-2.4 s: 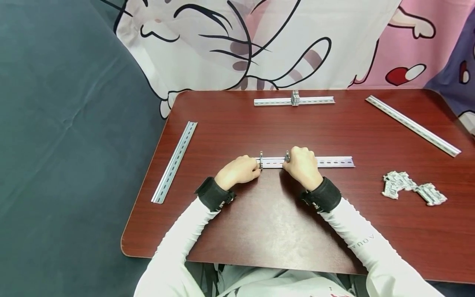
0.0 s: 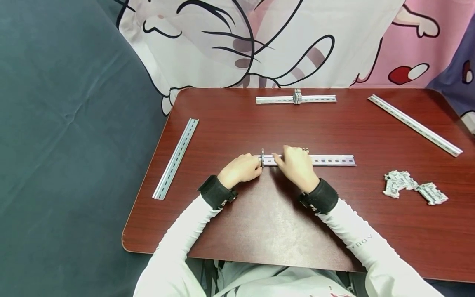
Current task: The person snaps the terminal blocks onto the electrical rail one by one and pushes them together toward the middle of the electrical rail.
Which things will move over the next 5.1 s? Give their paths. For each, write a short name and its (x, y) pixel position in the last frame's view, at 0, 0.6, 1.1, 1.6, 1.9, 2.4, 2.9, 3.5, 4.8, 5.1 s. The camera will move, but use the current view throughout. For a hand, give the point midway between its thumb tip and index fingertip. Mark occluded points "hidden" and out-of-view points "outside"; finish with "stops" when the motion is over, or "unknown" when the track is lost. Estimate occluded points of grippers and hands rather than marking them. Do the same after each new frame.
slotted silver metal rail: (304, 161) (304, 161) (304, 161) (304, 161) (304, 161) (304, 161) (304, 161) (304, 161) (302, 145) (301, 139)
gray terminal block: hidden (304, 158) (304, 158) (304, 158) (304, 158) (304, 158) (304, 158) (304, 158) (302, 142) (301, 136)
gray terminal block: (263, 158) (264, 155) (278, 156) (291, 156) (296, 156) (301, 156) (301, 157) (302, 159) (299, 142) (298, 136)
gray terminal block: hidden (307, 158) (307, 158) (307, 158) (307, 158) (307, 158) (307, 158) (307, 158) (305, 142) (303, 136)
right hand: (275, 158) (261, 162) (275, 162) (290, 162) (295, 162) (299, 161) (300, 158) (317, 168) (310, 150) (309, 144)

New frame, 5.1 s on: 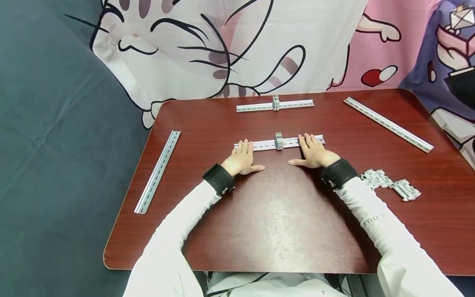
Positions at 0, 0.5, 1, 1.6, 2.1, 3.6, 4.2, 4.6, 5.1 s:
slotted silver metal rail: (279, 144) (278, 137) (278, 128) (279, 122) (278, 118) stops
slotted silver metal rail: (387, 124) (387, 124) (387, 124) (387, 124) (387, 124) (388, 123) (381, 129) (378, 134) (372, 138)
gray terminal block: (279, 141) (278, 134) (278, 126) (278, 120) (277, 116) stops
gray terminal block: (276, 141) (275, 134) (275, 126) (276, 120) (275, 116) stops
gray terminal block: (281, 141) (281, 134) (281, 126) (280, 120) (280, 116) stops
right hand: (288, 148) (286, 141) (286, 132) (286, 126) (286, 122) (371, 114) (366, 128) (362, 133) (355, 139)

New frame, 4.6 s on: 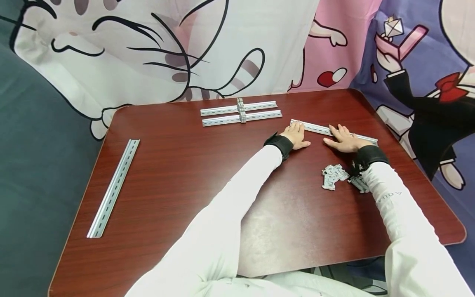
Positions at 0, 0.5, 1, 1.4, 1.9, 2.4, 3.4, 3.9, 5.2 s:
slotted silver metal rail: (334, 132) (328, 136) (311, 141) (287, 143) (262, 147) (249, 152) (245, 160) stops
gray terminal block: hidden hidden hidden hidden hidden hidden hidden (331, 173) (231, 165)
left hand: (301, 133) (292, 138) (275, 148) (252, 157) (227, 162) (213, 171) (208, 185) (206, 182) (204, 184)
right hand: (320, 132) (315, 138) (296, 143) (273, 146) (249, 151) (251, 154) unknown

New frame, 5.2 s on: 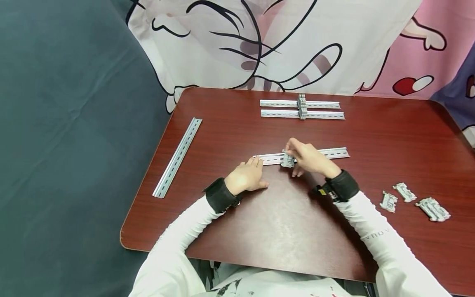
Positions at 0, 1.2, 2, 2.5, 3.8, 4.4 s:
gray terminal block: (288, 159) (260, 157) (260, 157) hidden (261, 158) (261, 158)
gray terminal block: (389, 202) (389, 202) (389, 202) (389, 202) (390, 203) (358, 183)
right hand: (281, 153) (255, 157) (258, 159) (255, 159) (381, 200) (353, 186)

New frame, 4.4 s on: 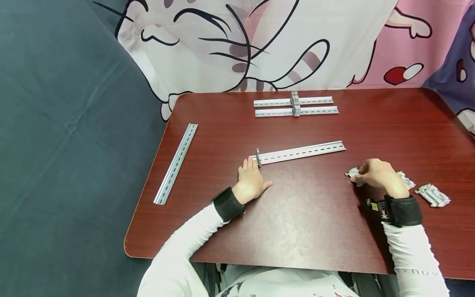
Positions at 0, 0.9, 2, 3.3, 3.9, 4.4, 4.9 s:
gray terminal block: (355, 176) (280, 153) (271, 155) stops
gray terminal block: (406, 181) (406, 181) (406, 181) (406, 181) (403, 180) (402, 179) (386, 172)
right hand: (351, 179) (276, 153) (268, 156) (268, 157) (358, 160) (401, 187) unknown

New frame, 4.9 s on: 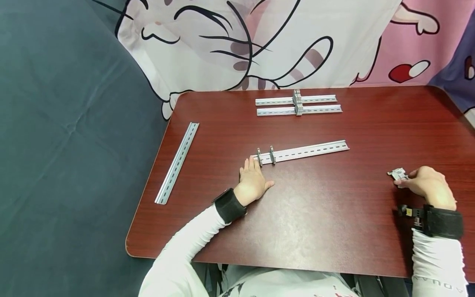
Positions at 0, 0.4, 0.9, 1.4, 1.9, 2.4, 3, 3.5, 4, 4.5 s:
gray terminal block: (391, 173) (378, 167) (333, 146) (325, 145) (324, 145) (324, 145) (324, 146) (323, 146) (312, 147) (305, 149)

